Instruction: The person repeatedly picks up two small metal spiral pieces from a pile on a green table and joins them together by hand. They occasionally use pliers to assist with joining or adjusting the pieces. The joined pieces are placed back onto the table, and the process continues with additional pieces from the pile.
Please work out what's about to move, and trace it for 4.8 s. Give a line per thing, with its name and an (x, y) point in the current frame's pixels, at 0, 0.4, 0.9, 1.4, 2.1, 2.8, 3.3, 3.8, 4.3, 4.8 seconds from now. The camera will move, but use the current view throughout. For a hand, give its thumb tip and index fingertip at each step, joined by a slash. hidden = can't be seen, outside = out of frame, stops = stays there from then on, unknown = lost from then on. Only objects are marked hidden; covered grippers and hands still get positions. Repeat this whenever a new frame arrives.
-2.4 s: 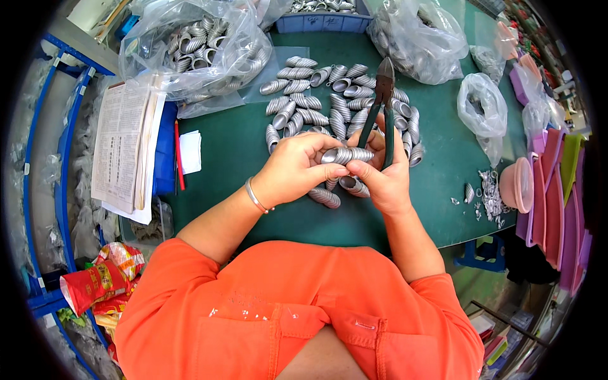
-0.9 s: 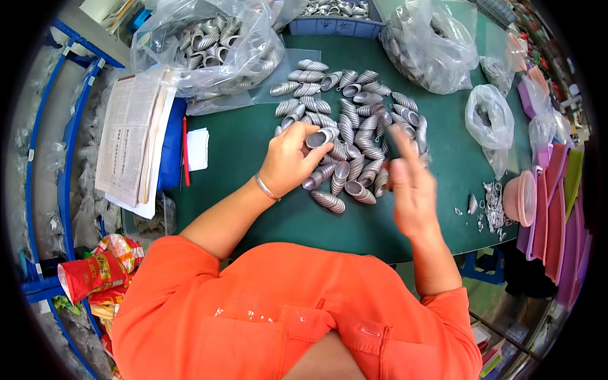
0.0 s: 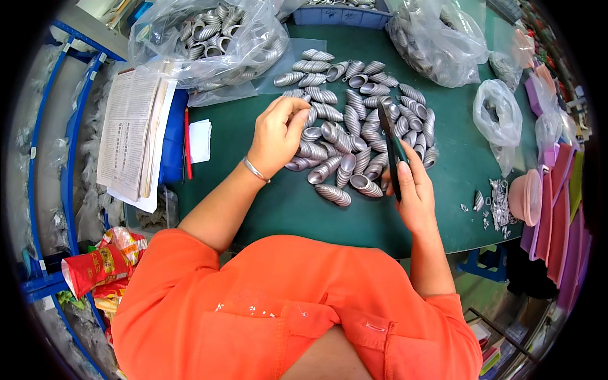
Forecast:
green-handled pliers: (391, 141) (395, 144) (397, 152) (378, 142) (446, 139) (391, 139) (404, 116) (411, 110) (450, 153) (444, 169)
silver metal spiral piece: (321, 95) (321, 95) (327, 92) (338, 113) (344, 121) (341, 119) (348, 123) (373, 151) (356, 143) (382, 173)
left hand: (310, 117)/(306, 109) (314, 128)/(311, 119) (326, 97)/(328, 90) (329, 120)/(330, 107) (336, 136)/(335, 129) (337, 129)/(335, 124) (346, 136)/(339, 111) (370, 161)/(373, 137) (354, 157)/(354, 118) (376, 180)/(394, 151)
right hand: (402, 162)/(398, 142) (403, 169)/(399, 150) (406, 176)/(402, 158) (386, 168)/(383, 147) (407, 173)/(416, 134) (396, 155)/(395, 128) (381, 159)/(390, 134) (389, 145)/(391, 122) (437, 171)/(458, 154) (392, 178)/(382, 165)

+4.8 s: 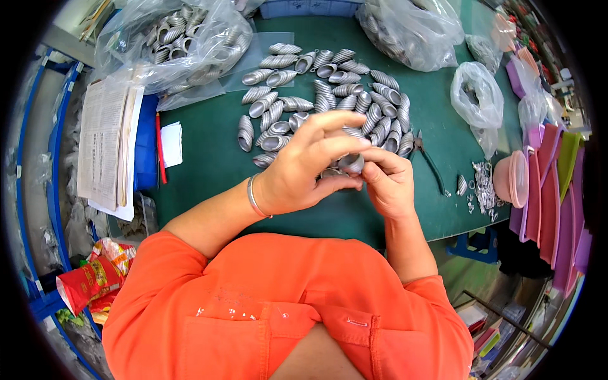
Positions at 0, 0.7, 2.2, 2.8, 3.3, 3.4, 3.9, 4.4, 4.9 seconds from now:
silver metal spiral piece: (351, 163) (339, 150) (351, 153) hidden hidden hidden hidden hidden hidden
silver metal spiral piece: (281, 78) (281, 78) (281, 78) (281, 78) (290, 76) (291, 76) (302, 120) (305, 114) (310, 114)
left hand: (347, 171)/(361, 140) (330, 159)/(338, 139) (307, 143)/(308, 126) (301, 128)/(302, 116) (287, 71)/(289, 67) (279, 82)/(280, 75) (301, 125)/(295, 110) (298, 125)/(294, 118) (305, 120)/(298, 117)
right hand: (365, 168)/(355, 155) (354, 159)/(356, 155) (348, 167)/(346, 144) (348, 155)/(355, 138) (380, 159)/(382, 152) (383, 161)/(385, 154) (388, 189)/(429, 152) (392, 197)/(434, 160) (409, 186)/(436, 157)

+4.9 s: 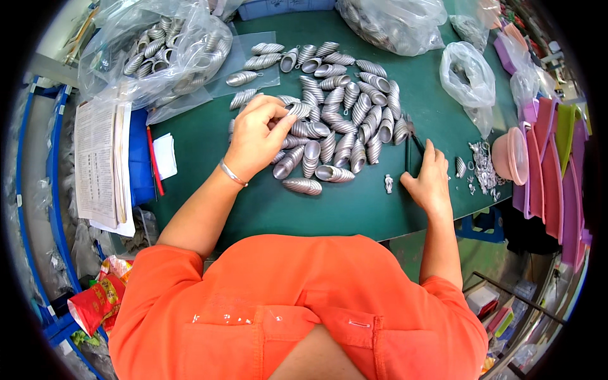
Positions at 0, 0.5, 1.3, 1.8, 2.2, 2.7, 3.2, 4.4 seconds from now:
green-handled pliers: (412, 141) (403, 130) (326, 106) (303, 105) (289, 117) (273, 114) (230, 141) (154, 4)
silver metal spiral piece: (298, 111) (303, 105) (296, 103) (282, 111) hidden hidden hidden hidden
left hand: (293, 118)/(286, 116) (297, 116)/(291, 114) (295, 121)/(288, 116) (280, 123)/(274, 114) (298, 115)/(300, 116) (295, 113)/(293, 117) (289, 108)/(275, 85) (183, 64)/(175, 39)
right hand: (407, 174)/(432, 142) (401, 170)/(397, 128) (344, 139)/(344, 110) (333, 138)/(347, 98) (328, 145)/(345, 99) (313, 170)/(335, 91) (307, 174)/(295, 93) (143, 1)/outside

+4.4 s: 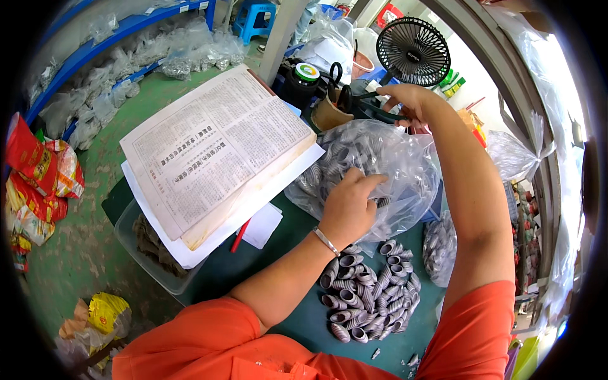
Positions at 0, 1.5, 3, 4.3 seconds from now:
green-handled pliers: (378, 106) (455, 226) hidden hidden
black-handled scissors: (340, 97) (466, 198) (411, 342) (371, 320)
left hand: (365, 198)/(381, 178) (393, 206)/(389, 174) (380, 358)/(389, 352) (354, 275)/(350, 265)
right hand: (377, 93)/(385, 113) (496, 229)/(479, 242) (386, 356)/(394, 330) (360, 341)/(375, 324)

